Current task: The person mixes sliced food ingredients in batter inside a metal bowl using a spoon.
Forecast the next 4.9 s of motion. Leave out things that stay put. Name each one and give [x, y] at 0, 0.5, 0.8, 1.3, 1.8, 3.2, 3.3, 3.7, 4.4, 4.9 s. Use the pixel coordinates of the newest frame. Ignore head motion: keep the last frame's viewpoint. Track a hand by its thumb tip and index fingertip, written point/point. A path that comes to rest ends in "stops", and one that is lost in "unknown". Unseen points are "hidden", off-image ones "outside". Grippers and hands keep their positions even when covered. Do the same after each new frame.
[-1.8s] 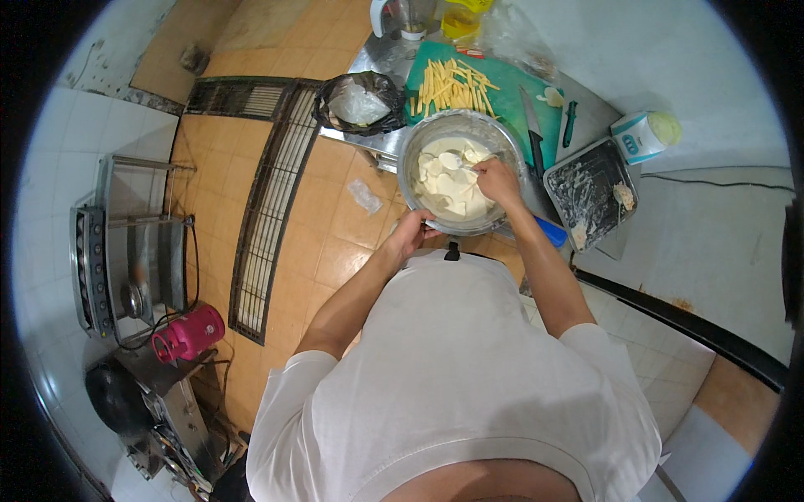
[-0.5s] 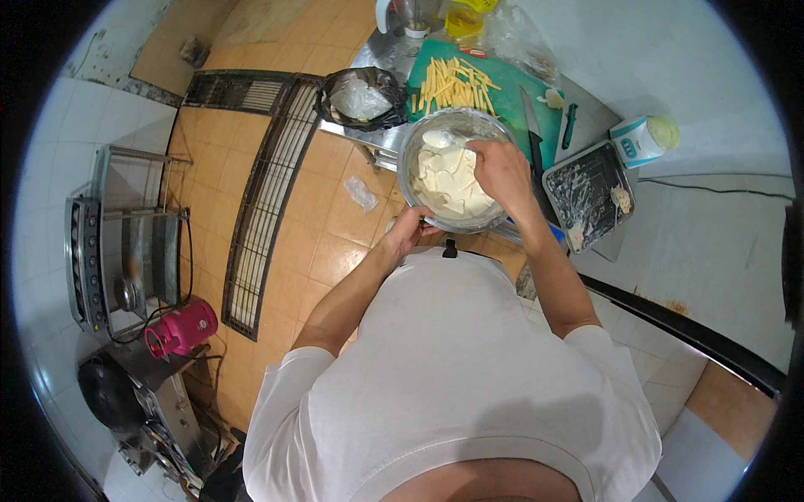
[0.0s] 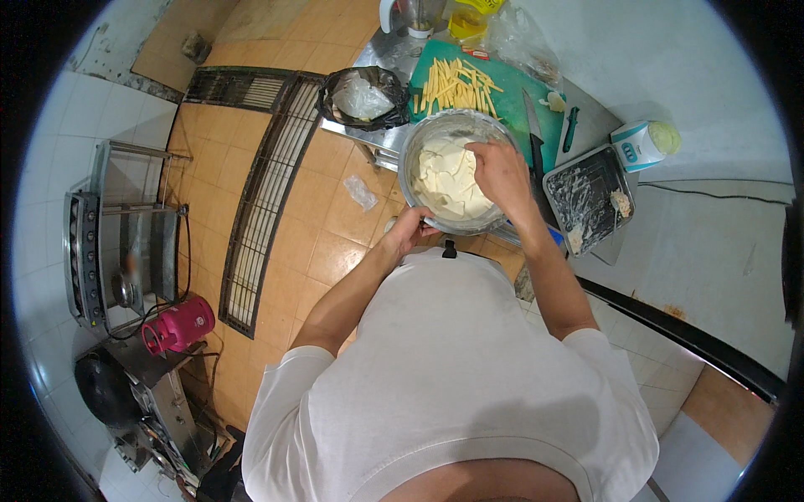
metal spoon: [454, 144] [445, 160] [443, 193] [486, 160] [462, 166] [462, 178] [459, 194] [485, 162] [448, 195] [482, 145]
right hand: [482, 154]/[472, 146] [460, 178]/[448, 167] [463, 200]/[451, 192] [497, 172]/[494, 170] [475, 189]/[469, 184] [479, 193]/[475, 191] [472, 202]/[469, 201] [490, 176]/[487, 175] [465, 203]/[460, 200] [488, 163]/[486, 162]

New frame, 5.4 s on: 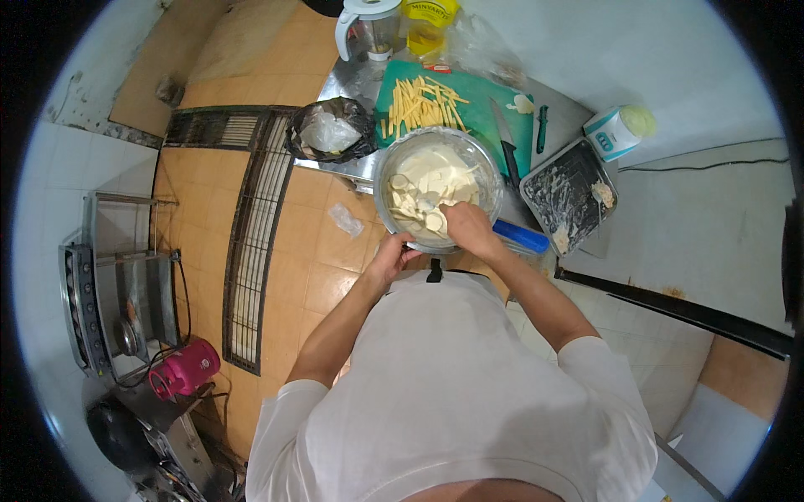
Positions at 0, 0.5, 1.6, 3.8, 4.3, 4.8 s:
metal mixing bowl: [437, 190] [442, 186] [452, 183] [460, 184] stops
metal spoon: [436, 202] [441, 203] [469, 236] [456, 227] stops
left hand: [411, 236]/[414, 226] [414, 234]/[415, 220] [412, 216]/[424, 219] unknown
right hand: [453, 218]/[447, 213] [458, 207]/[456, 207] [485, 240]/[490, 238] [466, 241]/[473, 230] stops

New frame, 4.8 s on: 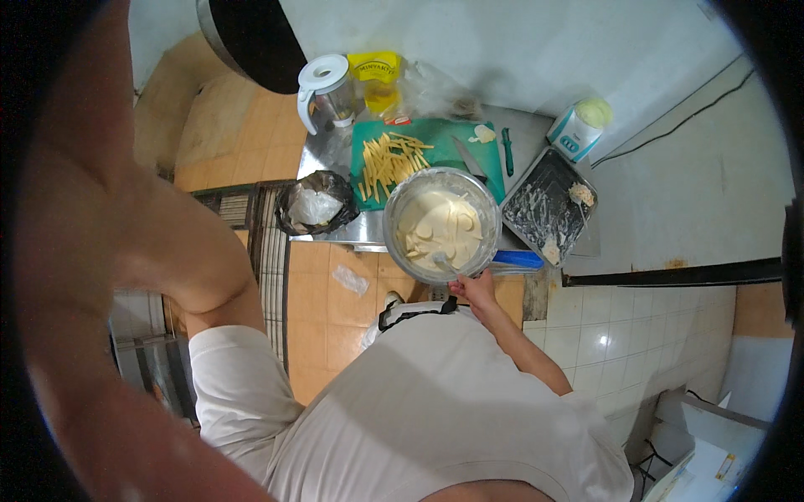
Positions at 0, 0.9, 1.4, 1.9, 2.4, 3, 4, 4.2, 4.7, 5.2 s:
metal spoon: [448, 266] [451, 269] [464, 270] [459, 264] [450, 258] [448, 261] [449, 262] [448, 262] [447, 263] [453, 205]
right hand: [458, 276]/[467, 265] [461, 276]/[479, 270] [476, 276]/[481, 275] [467, 267]/[467, 264] [463, 266]/[462, 263] [462, 269]/[460, 264] [462, 268]/[461, 265] [462, 268]/[460, 265] [460, 273]/[459, 271] [467, 214]/[470, 213]

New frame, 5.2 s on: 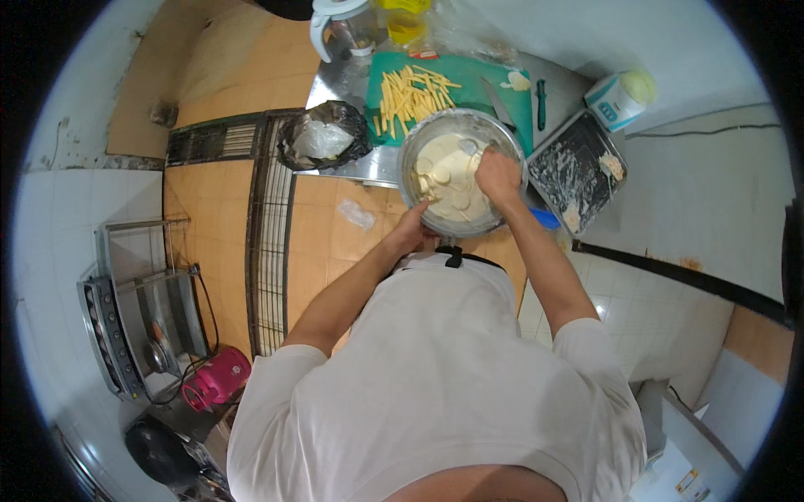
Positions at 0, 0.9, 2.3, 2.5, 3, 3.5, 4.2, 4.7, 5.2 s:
metal spoon: [474, 151] [454, 178] [459, 180] [483, 161] [460, 165] [470, 171] [481, 159] [463, 162] [465, 176]
left hand: [425, 198]/[440, 206] [441, 225]/[440, 208] [435, 213]/[440, 211] stops
right hand: [487, 163]/[490, 162] [477, 192]/[481, 186] [481, 189]/[480, 184] [486, 178]/[488, 174] [474, 173]/[470, 172] [485, 185]/[483, 177] [488, 174]/[489, 168] [478, 168]/[474, 166] [486, 186]/[486, 186]

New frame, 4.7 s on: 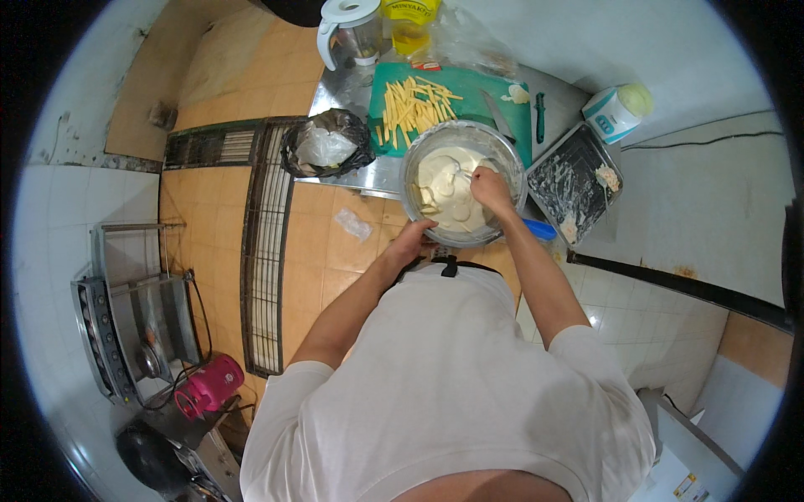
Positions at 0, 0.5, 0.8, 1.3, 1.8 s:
right hand: [477, 178]/[473, 177] [485, 196]/[485, 196] [485, 192]/[486, 191] [491, 190]/[490, 189] [475, 177]/[473, 175]

